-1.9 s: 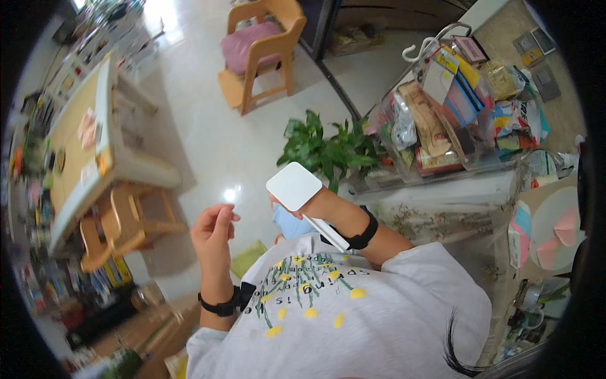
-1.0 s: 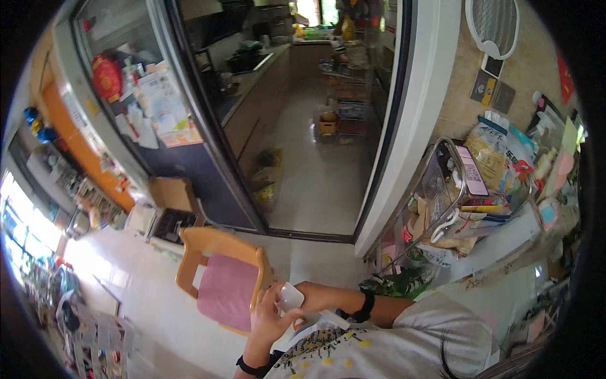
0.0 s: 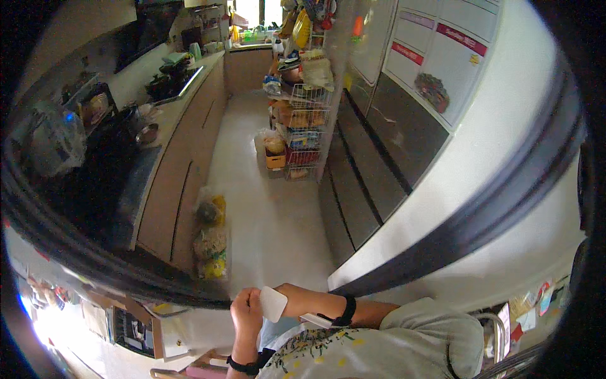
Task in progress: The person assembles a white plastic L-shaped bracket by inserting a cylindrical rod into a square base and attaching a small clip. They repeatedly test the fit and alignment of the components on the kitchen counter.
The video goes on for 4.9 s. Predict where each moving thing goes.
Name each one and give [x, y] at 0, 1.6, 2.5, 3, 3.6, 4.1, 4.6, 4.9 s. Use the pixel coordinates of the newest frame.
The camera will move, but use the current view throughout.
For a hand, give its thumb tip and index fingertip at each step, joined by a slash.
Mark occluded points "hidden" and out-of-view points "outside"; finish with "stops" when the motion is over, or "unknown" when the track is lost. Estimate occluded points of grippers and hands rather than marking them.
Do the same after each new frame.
white plastic L-shaped bracket with square base: [275, 304] [216, 91] [229, 60] [241, 61] [241, 53] [236, 54] [242, 49] [252, 52]
left hand: [255, 290]/[257, 295] [219, 81]/[219, 86] [231, 54]/[230, 57] [246, 50]/[248, 52] [244, 48]/[245, 53] [238, 50]/[237, 55] [245, 44]/[245, 46] [253, 42]/[255, 43]
right hand: [268, 317]/[265, 307] [210, 99]/[209, 99] [225, 64]/[226, 66] [239, 68]/[239, 68] [239, 54]/[240, 55] [234, 54]/[235, 55] [240, 52]/[239, 52] [248, 50]/[248, 51]

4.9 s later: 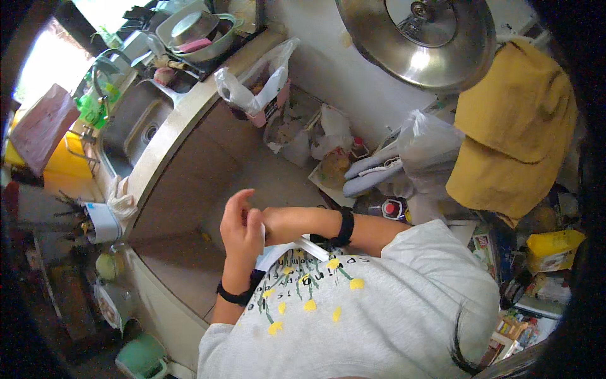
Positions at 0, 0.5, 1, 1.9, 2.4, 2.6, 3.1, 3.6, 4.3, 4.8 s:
white plastic L-shaped bracket with square base: [301, 244] [344, 171] [348, 232] [354, 212] [318, 170] [290, 127] outside outside outside outside
left hand: [256, 207]/[252, 197] [261, 137]/[263, 124] [273, 157]/[273, 153] [293, 132]/[295, 134] [323, 146]/[339, 128] [296, 114]/[294, 110] outside outside [243, 12]/[245, 21] [236, 31]/[239, 37]
right hand: [264, 245]/[259, 240] [327, 168]/[330, 169] [337, 226]/[341, 226] [343, 210]/[348, 207] [313, 152]/[310, 157] [296, 117]/[290, 130] outside outside outside outside

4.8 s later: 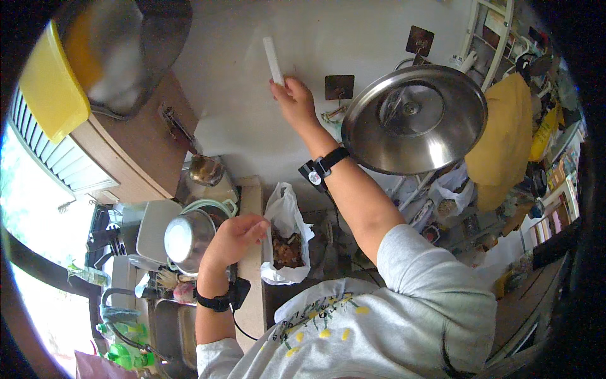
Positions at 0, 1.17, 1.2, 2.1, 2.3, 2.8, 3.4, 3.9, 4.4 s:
white plastic L-shaped bracket with square base: [276, 71] [379, 177] [380, 176] [344, 177] [294, 123] [265, 39] [264, 45] [263, 48] [293, 130]
left hand: [264, 224]/[266, 226] [279, 79]/[284, 48] [278, 80]/[283, 48] [326, 226]/[318, 200] [301, 249]/[288, 221] [260, 284]/[247, 260] [272, 280]/[259, 257] [281, 281]/[268, 261] [235, 147]/[229, 123]
right hand: [270, 87]/[273, 88] [378, 208]/[378, 194] [379, 209]/[379, 194] [343, 204]/[334, 194] [294, 147]/[286, 140] [257, 57]/[255, 54] [259, 62]/[256, 61] [259, 63]/[257, 67] [299, 150]/[289, 153]

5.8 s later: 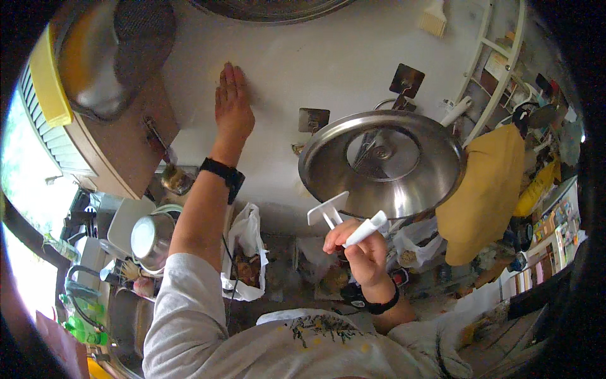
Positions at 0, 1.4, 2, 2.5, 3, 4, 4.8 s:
white plastic L-shaped bracket with square base: [345, 224] [321, 233] [346, 223] [323, 252] [323, 275] [309, 270] [299, 240]
left hand: [242, 100]/[244, 69] [222, 123]/[227, 94] [273, 200]/[274, 191] [312, 308]/[287, 284] [314, 321]/[297, 310] [293, 310]/[280, 300] [269, 277]/[267, 263]
right hand: [345, 251]/[339, 240] [328, 259]/[318, 253] [377, 212]/[360, 234] [350, 225]/[336, 252] [352, 257]/[338, 274] [346, 239]/[330, 264] [340, 204]/[322, 235]

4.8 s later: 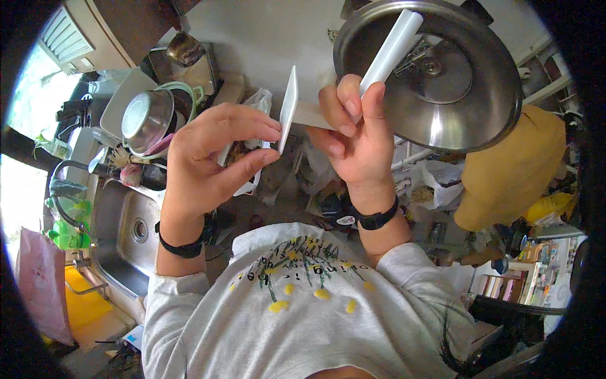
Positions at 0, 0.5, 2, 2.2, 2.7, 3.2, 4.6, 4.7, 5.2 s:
white plastic L-shaped bracket with square base: [324, 112] [321, 131] [352, 148] [349, 150] [345, 152] [335, 150] [319, 145] [317, 145] [302, 154]
left hand: [271, 157]/[273, 136] [286, 161]/[263, 103] [308, 170]/[296, 155] [306, 170]/[293, 159] [299, 186]/[296, 162] [287, 175]/[289, 161] [273, 168]/[271, 156] [272, 169]/[270, 157] [269, 187]/[264, 119]
right hand: [389, 81]/[355, 116] [380, 99]/[345, 133] [385, 161]/[362, 165] [384, 168]/[361, 168] [366, 175]/[356, 170] [369, 178]/[349, 171] [354, 168]/[336, 164] [352, 168]/[335, 164] [353, 157]/[330, 167]

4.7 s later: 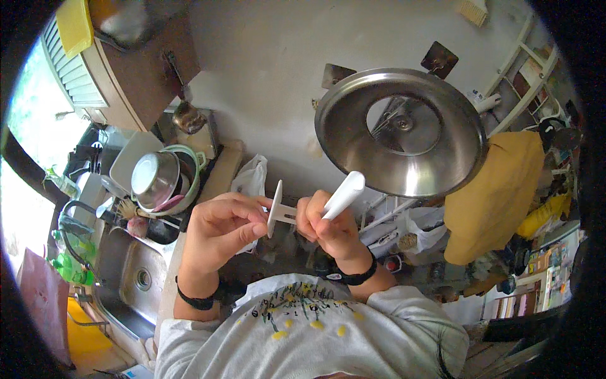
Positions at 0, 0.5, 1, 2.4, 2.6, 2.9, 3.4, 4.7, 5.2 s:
white plastic L-shaped bracket with square base: [299, 212] [288, 220] [283, 227] [302, 222] [305, 224] [309, 229] [302, 225] [278, 216] [279, 218]
left hand: [264, 233]/[263, 223] [263, 247]/[257, 192] [256, 252]/[254, 227] [276, 248]/[275, 237] [279, 251]/[278, 240] [281, 252]/[281, 241] [283, 246]/[282, 235] [248, 224]/[262, 215] [275, 231]/[274, 213]
right hand: [325, 230]/[316, 226] [326, 221]/[312, 229] [312, 229]/[306, 233] [338, 217]/[325, 226] [340, 219]/[328, 229] [348, 223]/[333, 232] [330, 183]/[303, 195] [294, 224]/[278, 177] [271, 208]/[271, 181]

